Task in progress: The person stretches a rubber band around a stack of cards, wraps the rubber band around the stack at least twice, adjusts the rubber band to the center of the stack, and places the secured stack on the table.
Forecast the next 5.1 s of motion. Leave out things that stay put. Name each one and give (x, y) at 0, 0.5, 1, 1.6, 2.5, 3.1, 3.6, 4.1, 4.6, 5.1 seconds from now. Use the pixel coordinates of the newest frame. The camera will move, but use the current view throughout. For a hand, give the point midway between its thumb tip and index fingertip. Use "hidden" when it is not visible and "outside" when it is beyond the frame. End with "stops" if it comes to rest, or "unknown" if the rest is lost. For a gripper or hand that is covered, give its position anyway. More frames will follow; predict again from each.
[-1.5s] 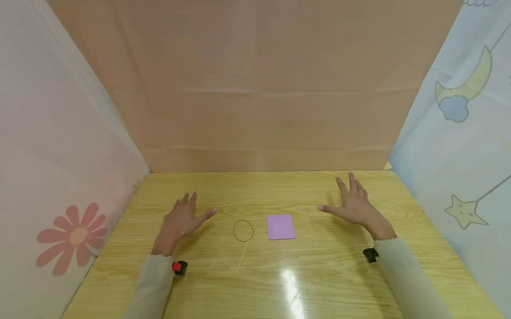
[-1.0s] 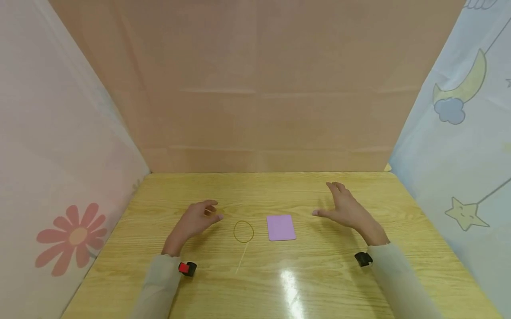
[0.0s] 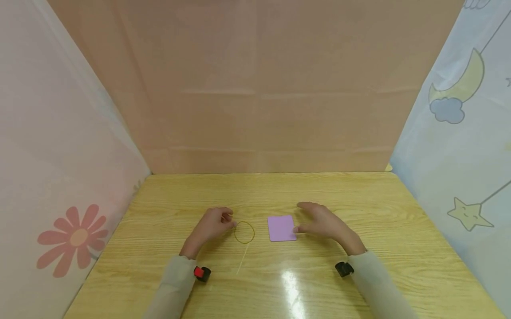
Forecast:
right hand: (301, 219) (295, 231) (291, 233) (289, 229) (289, 230) (290, 230) (291, 230) (290, 225) (296, 221) (296, 218)

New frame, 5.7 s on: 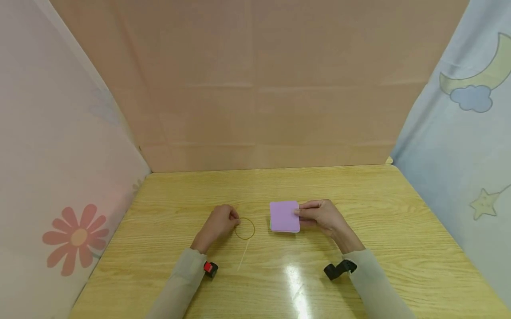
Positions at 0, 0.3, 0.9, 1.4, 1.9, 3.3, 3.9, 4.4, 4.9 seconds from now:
stack of purple cards: (284, 216) (284, 216) (284, 218) (281, 219) (279, 219) (269, 217) (271, 213) (272, 210) (274, 209)
yellow rubber band: (245, 228) (245, 228) (246, 227) (248, 226) (252, 218) (257, 213) (261, 206) (261, 204) (263, 201)
left hand: (242, 224) (243, 225) (243, 221) (249, 218) (252, 208) (260, 211) (263, 215) stops
right hand: (300, 213) (300, 215) (299, 216) (298, 216) (295, 217) (285, 217) (285, 212) (287, 209) (289, 208)

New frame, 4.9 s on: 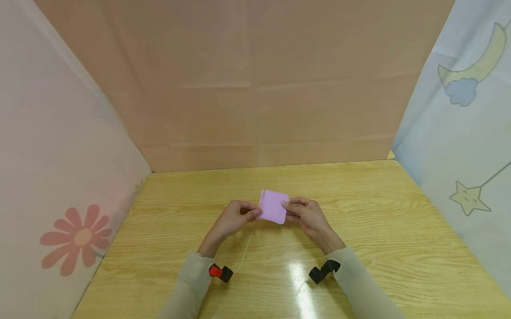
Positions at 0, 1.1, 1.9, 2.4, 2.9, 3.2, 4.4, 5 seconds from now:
stack of purple cards: (273, 206) (278, 200) (283, 196) (288, 193) (289, 192) (289, 191) (280, 198) (277, 204)
yellow rubber band: (263, 199) (271, 197) (278, 190) (276, 185) (278, 184) (279, 186) (270, 195) (267, 203)
left hand: (264, 215) (272, 224) (290, 208) (279, 201) (281, 203) (283, 204) (271, 207) (269, 202)
right hand: (288, 206) (294, 201) (298, 199) (304, 196) (304, 194) (304, 194) (297, 199) (294, 204)

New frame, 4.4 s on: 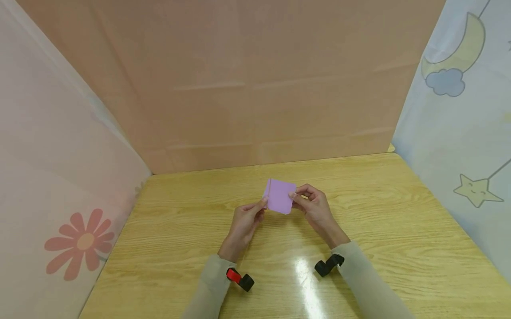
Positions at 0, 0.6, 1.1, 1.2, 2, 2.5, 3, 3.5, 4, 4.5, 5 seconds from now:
stack of purple cards: (279, 196) (277, 202) (274, 206) (275, 206) (277, 206) (277, 209) (279, 211) (280, 217) (278, 217) stops
yellow rubber band: (269, 193) (267, 201) (265, 206) (265, 206) (268, 207) (268, 209) (269, 211) (271, 219) (269, 219) (268, 224) (268, 220)
left hand: (271, 205) (269, 200) (266, 193) (266, 194) (268, 193) (268, 196) (269, 199) (270, 208) (268, 208) (273, 211) (268, 210)
right hand: (296, 196) (293, 201) (292, 205) (292, 205) (292, 203) (293, 205) (294, 206) (292, 211) (290, 212) stops

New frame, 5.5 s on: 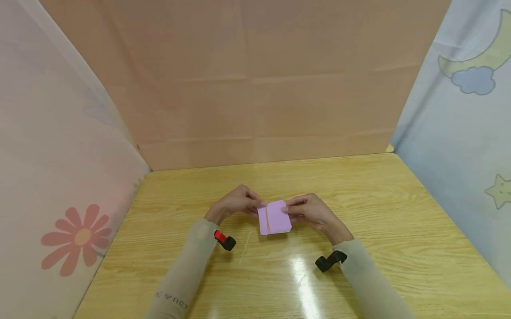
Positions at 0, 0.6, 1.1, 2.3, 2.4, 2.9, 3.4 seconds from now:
left hand: (268, 209) (274, 208) (275, 205) (274, 201) (275, 202) (279, 204) (274, 199)

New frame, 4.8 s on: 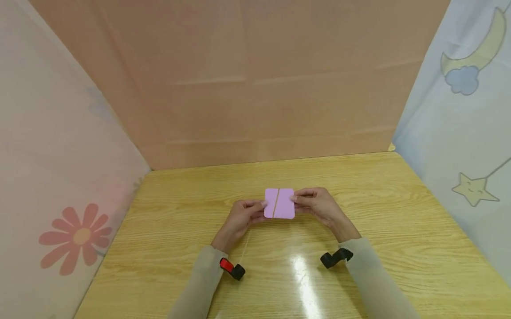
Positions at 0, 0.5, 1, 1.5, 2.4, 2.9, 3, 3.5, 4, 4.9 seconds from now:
stack of purple cards: (279, 203) (278, 206) (276, 207) (269, 198) (263, 192) stops
yellow rubber band: (276, 203) (274, 206) (273, 207) (266, 198) (260, 192) stops
left hand: (271, 205) (270, 207) (269, 208) (261, 200) (255, 195) stops
right hand: (296, 200) (294, 202) (292, 203) (286, 201) (262, 212) (262, 211) (264, 209) (268, 204) (263, 205) (268, 207)

